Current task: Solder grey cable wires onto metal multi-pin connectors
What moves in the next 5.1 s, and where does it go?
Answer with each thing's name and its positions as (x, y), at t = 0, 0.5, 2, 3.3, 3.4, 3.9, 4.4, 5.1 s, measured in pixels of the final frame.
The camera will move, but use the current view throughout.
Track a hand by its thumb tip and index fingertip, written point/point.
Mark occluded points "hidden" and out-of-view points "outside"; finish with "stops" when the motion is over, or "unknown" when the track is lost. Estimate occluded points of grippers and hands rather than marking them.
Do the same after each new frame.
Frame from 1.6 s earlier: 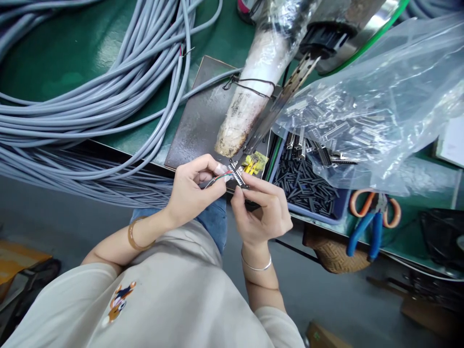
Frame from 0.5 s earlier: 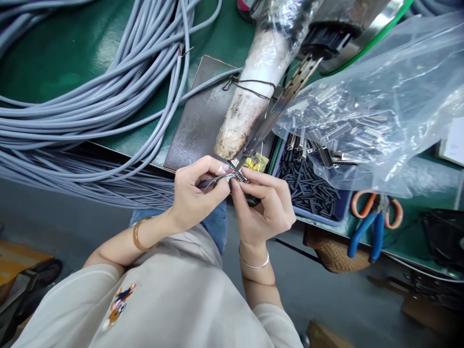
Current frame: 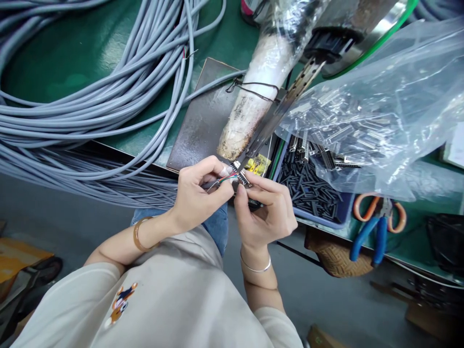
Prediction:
metal multi-pin connector: (241, 174) (237, 177) (230, 200) (231, 187) (233, 187) (238, 173) stops
grey cable with coloured wires: (213, 185) (211, 187) (212, 199) (212, 199) (214, 199) (211, 185) stops
thin silver solder wire: (269, 153) (270, 158) (271, 174) (270, 168) (268, 169) (269, 160) (272, 156) (268, 156)
left hand: (229, 181)/(223, 185) (228, 184)/(221, 186) (219, 210)/(222, 201) (234, 209)/(218, 196) (236, 208)/(219, 195) (233, 182)/(222, 181) stops
right hand: (236, 186)/(241, 195) (233, 191)/(238, 199) (239, 202)/(237, 191) (241, 202)/(244, 204) (239, 200)/(241, 204) (241, 189)/(243, 195) (239, 185)/(242, 191) (239, 185)/(242, 191)

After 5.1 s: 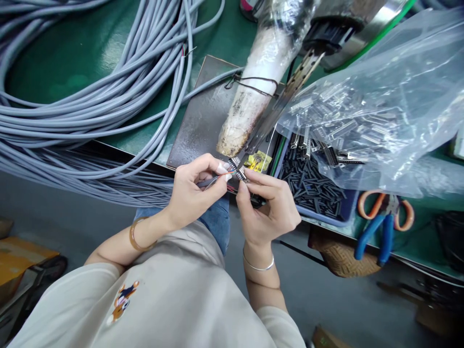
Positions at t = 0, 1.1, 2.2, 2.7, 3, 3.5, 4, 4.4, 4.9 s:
metal multi-pin connector: (237, 169) (235, 172) (239, 169) (233, 173) (233, 182) (229, 190) (230, 175) (236, 169) (234, 168)
grey cable with coloured wires: (210, 181) (208, 182) (212, 176) (210, 187) (210, 192) (207, 198) (208, 186) (211, 178) (210, 177)
thin silver solder wire: (268, 153) (268, 152) (268, 150) (271, 153) (269, 161) (266, 174) (268, 157) (270, 152) (267, 149)
left hand: (232, 177)/(223, 179) (232, 187)/(220, 182) (234, 177)/(225, 178) (229, 192)/(223, 178) (218, 202)/(214, 198) (220, 206)/(211, 203) (230, 188)/(217, 187) (233, 179)/(222, 179) (232, 178)/(221, 177)

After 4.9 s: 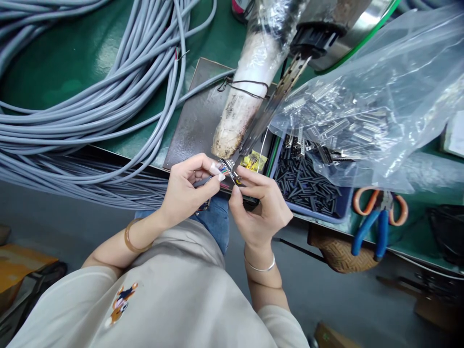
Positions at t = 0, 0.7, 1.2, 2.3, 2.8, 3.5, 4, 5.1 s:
metal multi-pin connector: (230, 170) (229, 168) (229, 172) (234, 203) (225, 188) (232, 170) stops
grey cable with coloured wires: (207, 179) (206, 182) (206, 185) (199, 208) (201, 196) (206, 181) stops
thin silver solder wire: (262, 150) (264, 147) (262, 149) (261, 162) (261, 168) (263, 154) (262, 151) (259, 150)
left hand: (228, 179)/(218, 179) (220, 177)/(221, 184) (219, 182)/(219, 189) (224, 212)/(219, 213) (227, 199)/(210, 193) (223, 178)/(216, 180) (223, 174)/(217, 178) (224, 176)/(220, 181)
right hand: (233, 186)/(235, 193) (234, 183)/(236, 188) (232, 187)/(234, 194) (239, 195)/(243, 201) (246, 202)/(252, 204) (236, 189)/(238, 194) (236, 184)/(239, 189) (234, 181)/(237, 186)

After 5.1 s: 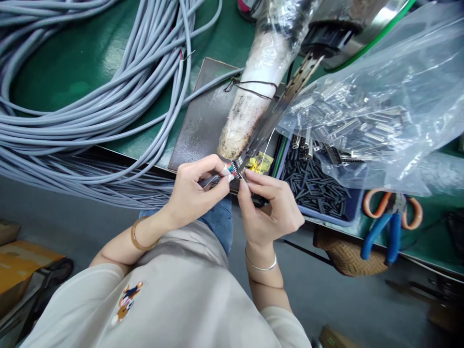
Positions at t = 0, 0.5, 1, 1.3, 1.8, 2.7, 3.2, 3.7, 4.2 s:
metal multi-pin connector: (237, 169) (234, 171) (233, 211) (231, 202) (240, 199) (243, 194) (240, 193) (232, 189) (233, 177)
grey cable with coloured wires: (212, 181) (211, 181) (210, 212) (201, 210) (213, 204) (212, 210) (207, 211) (208, 201) (208, 190)
thin silver solder wire: (266, 151) (268, 152) (307, 157) (327, 159) (333, 169) (272, 172) (277, 170) (286, 198) (272, 163)
left hand: (229, 177)/(225, 182) (230, 180)/(222, 183) (216, 217)/(225, 219) (199, 219)/(229, 214) (229, 210)/(226, 207) (228, 215)/(230, 205) (231, 220)/(228, 215) (230, 205)/(215, 202) (234, 190)/(216, 188)

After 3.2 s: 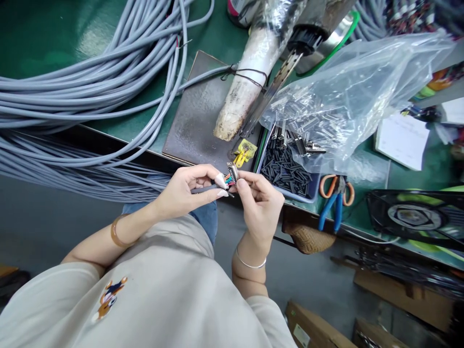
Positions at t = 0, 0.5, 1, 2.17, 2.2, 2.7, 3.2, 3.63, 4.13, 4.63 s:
metal multi-pin connector: (233, 173) (227, 169) (226, 160) (231, 149) (232, 149) (229, 153) (227, 159) (227, 159) (194, 188) (194, 188)
grey cable with coloured wires: (205, 189) (205, 180) (206, 170) (208, 158) (208, 157) (208, 162) (205, 168) (203, 168) (172, 193) hidden
thin silver solder wire: (264, 152) (273, 172) (260, 146) (254, 135) (254, 135) (257, 137) (249, 146) (259, 146) (295, 170) (278, 169)
left hand: (227, 196)/(224, 191) (225, 183)/(211, 182) (229, 169)/(211, 169) (234, 154)/(215, 157) (234, 154)/(216, 157) (233, 161)/(215, 161) (227, 166)/(213, 168) (230, 169)/(212, 168) (197, 158)/(193, 158) (139, 132)/(135, 118)
right hand: (236, 179)/(232, 174) (287, 196)/(295, 183) (231, 177)/(234, 181) (233, 161)/(233, 163) (233, 161)/(233, 163) (232, 168)/(233, 171) (242, 173)/(245, 171) (254, 176)/(262, 172) (284, 260)/(270, 243) (283, 238)/(266, 216)

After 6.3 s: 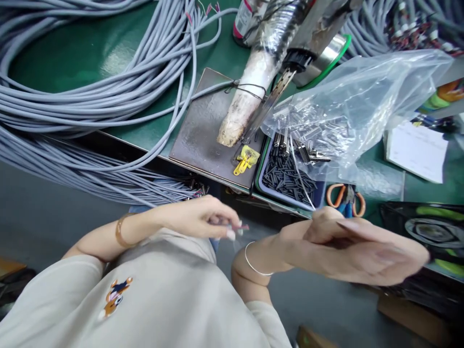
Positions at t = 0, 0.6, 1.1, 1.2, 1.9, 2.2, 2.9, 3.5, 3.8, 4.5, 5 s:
grey cable with coloured wires: (221, 224) (208, 186) (207, 186) (207, 186) (212, 194) (209, 183) (209, 185) (212, 188) (209, 182) stops
thin silver solder wire: (301, 179) (259, 152) (259, 154) (259, 154) (259, 159) stops
left hand: (232, 232)/(235, 232) (228, 190)/(225, 186) (224, 189)/(224, 188) (224, 189)/(225, 188) (216, 193)/(217, 198) (217, 185)/(220, 184) (230, 182)/(221, 194) (225, 190)/(220, 196) (230, 182)/(223, 179) (236, 188)/(221, 184) (234, 187)/(221, 183)
right hand: (263, 191)/(261, 189) (229, 183)/(227, 182) (229, 185)/(227, 184) (229, 186)/(227, 184) (228, 192)/(224, 195) (239, 189)/(237, 184) (250, 185)/(244, 183) (231, 187)/(226, 188) (243, 183)/(240, 189) (240, 182)/(237, 181) (241, 183)/(236, 178)

